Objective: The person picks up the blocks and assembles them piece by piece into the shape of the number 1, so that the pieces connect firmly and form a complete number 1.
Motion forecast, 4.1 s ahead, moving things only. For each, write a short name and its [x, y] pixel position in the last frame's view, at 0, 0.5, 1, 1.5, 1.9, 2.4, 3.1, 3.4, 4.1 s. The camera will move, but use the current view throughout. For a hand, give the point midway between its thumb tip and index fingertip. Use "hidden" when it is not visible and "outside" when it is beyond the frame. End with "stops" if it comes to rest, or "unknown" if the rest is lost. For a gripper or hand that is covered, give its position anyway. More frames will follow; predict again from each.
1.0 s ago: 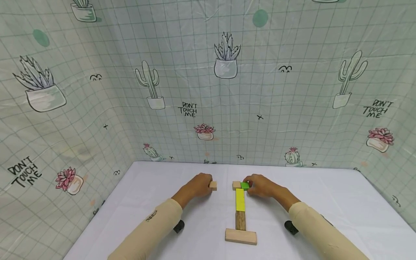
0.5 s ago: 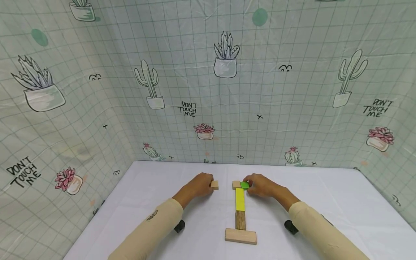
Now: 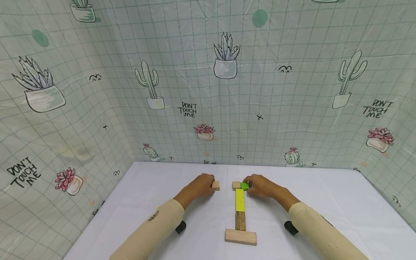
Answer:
small plain wooden cube: [216, 186] [218, 186] [219, 186] [221, 186] [222, 186] [223, 186] [225, 186] stops
left hand: [216, 186] [217, 186] [219, 187] [221, 186] [222, 186] [223, 187] [225, 186] stops

